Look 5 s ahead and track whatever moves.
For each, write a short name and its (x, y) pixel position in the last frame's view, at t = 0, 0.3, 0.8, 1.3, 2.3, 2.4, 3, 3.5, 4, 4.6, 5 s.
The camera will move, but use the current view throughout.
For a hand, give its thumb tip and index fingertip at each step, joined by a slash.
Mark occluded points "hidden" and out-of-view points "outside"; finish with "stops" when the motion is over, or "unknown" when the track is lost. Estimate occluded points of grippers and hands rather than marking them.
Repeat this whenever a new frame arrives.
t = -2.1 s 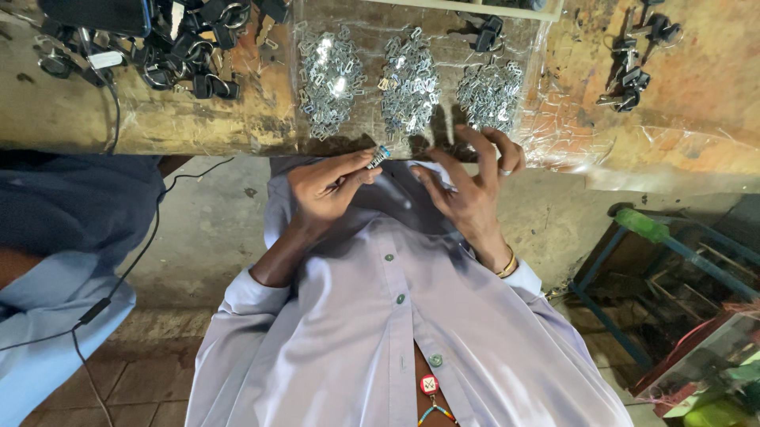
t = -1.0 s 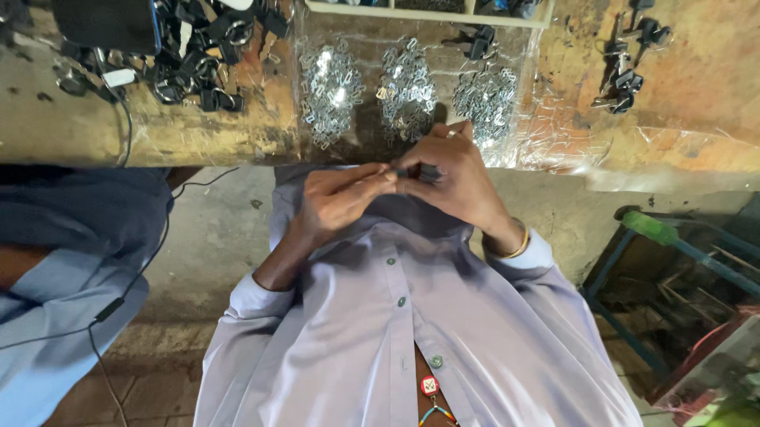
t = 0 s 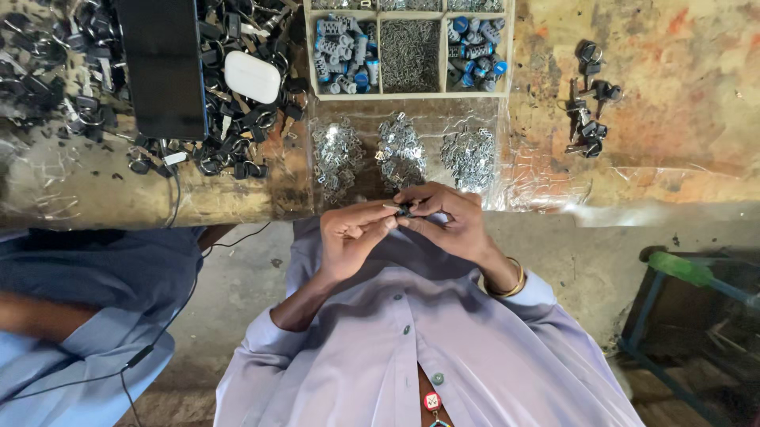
pair of black-headed keys on a ring: (407, 210) (403, 217) (405, 223) (437, 196) hidden hidden hidden hidden hidden hidden hidden
blue-capped lock cylinder: hidden hidden hidden hidden hidden hidden hidden hidden (474, 45) (375, 72) (396, 60)
pair of black-headed keys on a ring: (589, 57) (589, 57) (589, 57) (589, 57) hidden hidden (558, 89) (583, 94) (562, 96) (546, 97) (449, 115)
left hand: (390, 221)/(393, 205) (387, 223)/(390, 210) (385, 224)/(373, 221) (371, 209)/(342, 209) (389, 227)/(373, 219) (387, 213)/(372, 204) (457, 75)/(454, 58) (450, 52)/(457, 48) (460, 52)/(464, 31) (376, 84)/(375, 59) (393, 71)/(394, 44)
right hand: (405, 218)/(421, 210) (402, 227)/(417, 220) (407, 227)/(422, 224) (429, 202)/(435, 181) unknown

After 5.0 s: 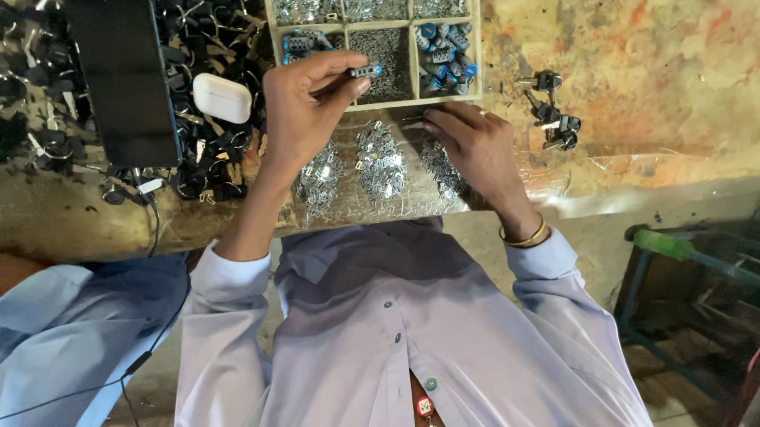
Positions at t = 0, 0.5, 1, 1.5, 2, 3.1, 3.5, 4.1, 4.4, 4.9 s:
right hand: (429, 131)/(432, 117) (405, 85)/(406, 74) (387, 50)/(396, 42) (377, 62)/(371, 58) (377, 61)/(372, 51) (373, 69)/(371, 57) (381, 70)/(385, 56) (390, 45)/(396, 38) (381, 55)/(384, 49) (371, 74)/(368, 60)

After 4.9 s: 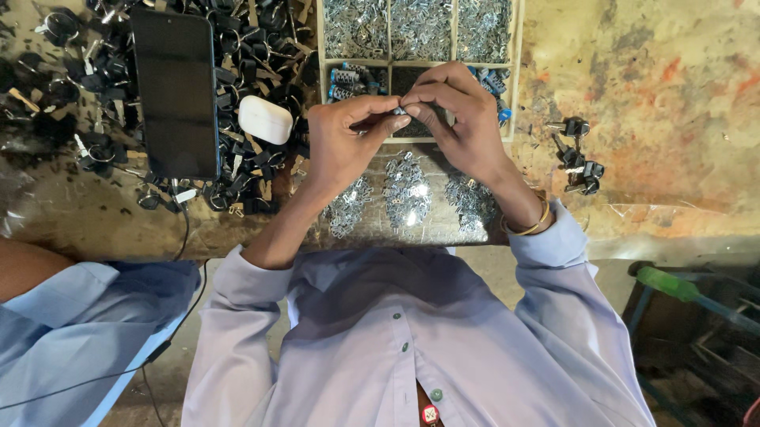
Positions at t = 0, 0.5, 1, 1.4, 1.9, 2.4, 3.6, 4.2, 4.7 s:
blue-capped lock cylinder: (400, 109) (403, 110) (398, 109) (406, 104) (407, 103) (406, 105) (403, 102) (379, 218) (363, 269)
left hand: (401, 118)/(397, 97) (397, 118)/(400, 99) (398, 116)/(397, 101) (398, 112)/(394, 103) (397, 113)/(392, 102) (398, 113)/(395, 104) (397, 112)/(391, 101) (371, 228)/(364, 218) (359, 275)/(350, 265)
right hand: (410, 110)/(410, 98) (414, 104)/(417, 98) (412, 104)/(413, 97) (421, 100)/(424, 93) (425, 92)/(434, 87) (418, 98)/(420, 90) (466, 157)/(469, 151) (459, 164)/(463, 153) (371, 251)/(372, 228)

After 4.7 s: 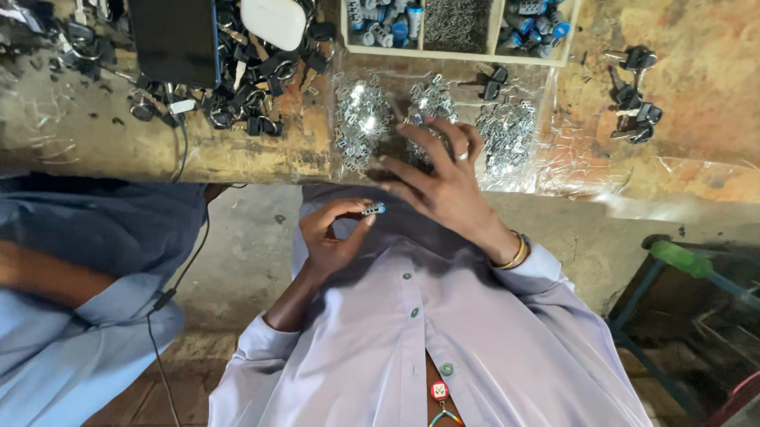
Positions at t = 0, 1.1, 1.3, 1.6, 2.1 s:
blue-capped lock cylinder: (374, 209) (398, 183) (402, 180) (405, 179) (404, 189)
left hand: (370, 215)/(361, 203) (391, 193)/(385, 179) (396, 191)/(391, 176) (397, 192)/(393, 179) (395, 202)/(393, 188)
right hand: (385, 189)/(388, 162) (432, 182)/(435, 173) (423, 186)/(427, 178) (415, 188)/(426, 174) (412, 202)/(415, 186)

